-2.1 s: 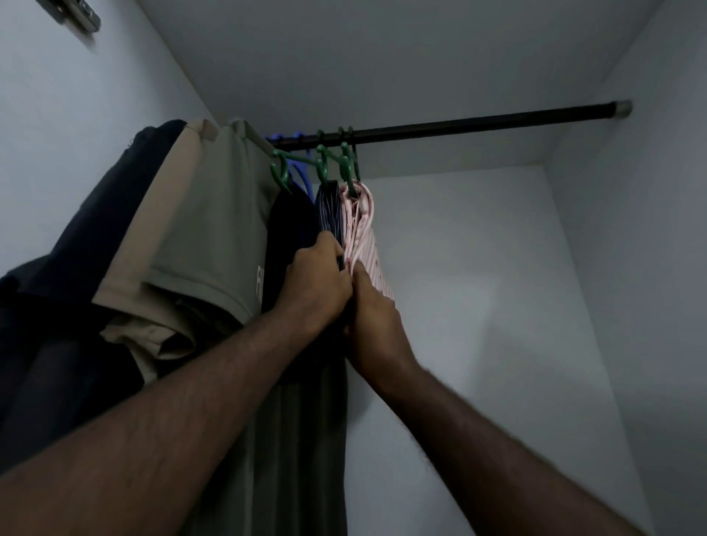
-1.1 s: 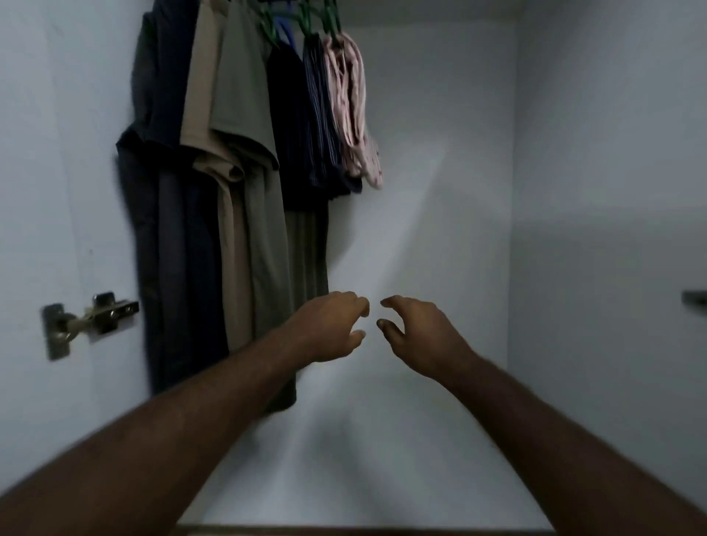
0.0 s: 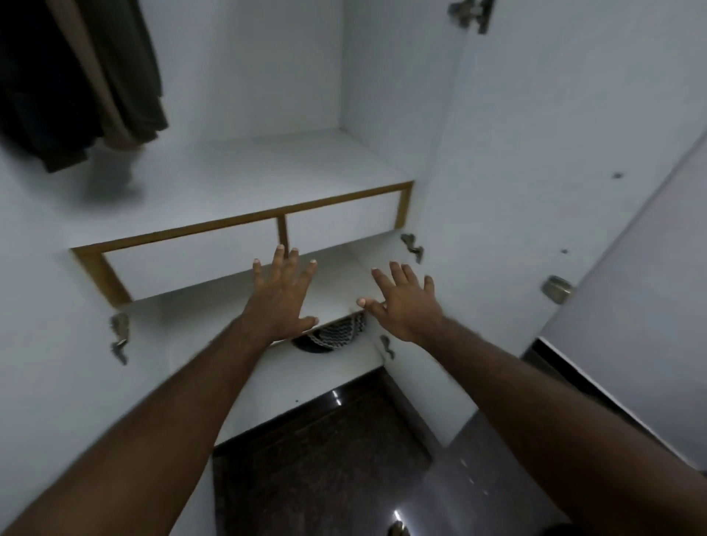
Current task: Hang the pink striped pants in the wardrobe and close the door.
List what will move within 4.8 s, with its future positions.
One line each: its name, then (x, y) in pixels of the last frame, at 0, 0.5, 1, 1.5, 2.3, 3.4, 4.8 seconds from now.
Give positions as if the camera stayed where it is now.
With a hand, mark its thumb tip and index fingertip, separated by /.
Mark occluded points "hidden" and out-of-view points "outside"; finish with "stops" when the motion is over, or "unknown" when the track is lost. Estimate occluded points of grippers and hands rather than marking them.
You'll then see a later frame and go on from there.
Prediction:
wooden wardrobe door with keyhole: (530, 199) (530, 199) (554, 163) (562, 185) (484, 165) (393, 96) (395, 77)
left hand: (321, 315)/(312, 254) (528, 317)/(500, 272) (581, 288)/(585, 263) (618, 258)/(585, 224) (462, 238)/(483, 174) (290, 170)/(288, 99) (143, 311)/(121, 263)
right hand: (362, 297)/(376, 265) (569, 292)/(576, 269) outside/(683, 163) outside/(639, 171) (524, 157)/(528, 94) (328, 112)/(303, 43) (180, 206)/(163, 169)

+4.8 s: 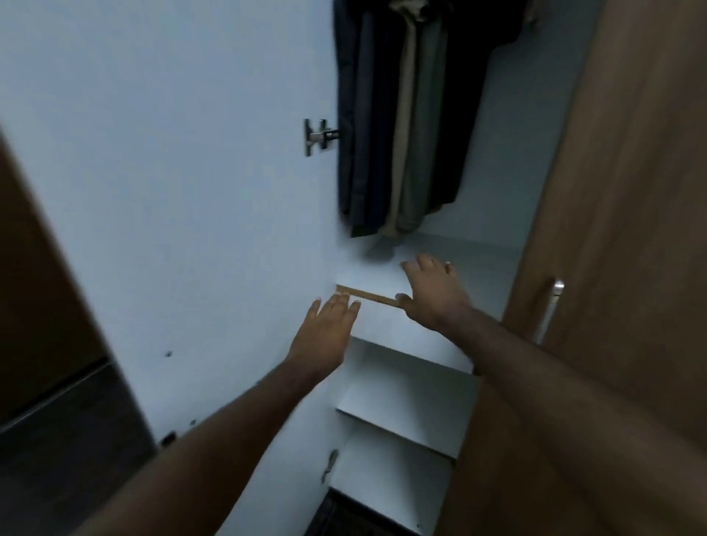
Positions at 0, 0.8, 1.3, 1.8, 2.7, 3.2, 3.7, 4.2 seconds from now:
wooden wardrobe door with lower handle: (188, 221) (236, 280) (244, 286) (340, 297) (398, 225) (401, 200) (378, 516) (378, 516)
left hand: (336, 350)/(345, 312) (137, 416)/(141, 392) (175, 411)/(186, 407) (340, 421)/(324, 366) (486, 305)/(507, 224) (484, 286)/(500, 209) (487, 286)/(512, 215) (492, 291)/(519, 222)
right hand: (398, 293)/(404, 263) (233, 340)/(236, 315) (194, 392)/(249, 329) (315, 376)/(323, 337) (496, 297)/(547, 221) (525, 257)/(577, 206) (535, 267)/(559, 215) (541, 270)/(554, 219)

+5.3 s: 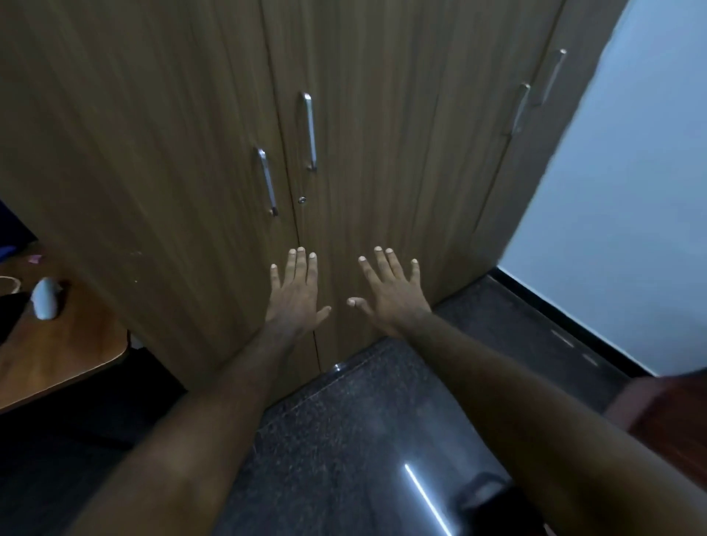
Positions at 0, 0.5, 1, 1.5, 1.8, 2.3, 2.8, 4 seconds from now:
brown plastic armchair: (668, 425) (668, 425) (668, 425) (668, 425) (668, 425) outside outside outside
left hand: (332, 307)/(310, 254) (524, 469)/(527, 392) outside outside outside outside (653, 522)/(697, 501) (701, 482)/outside
right hand: (349, 295)/(363, 255) (517, 477)/(550, 431) outside outside outside outside outside outside

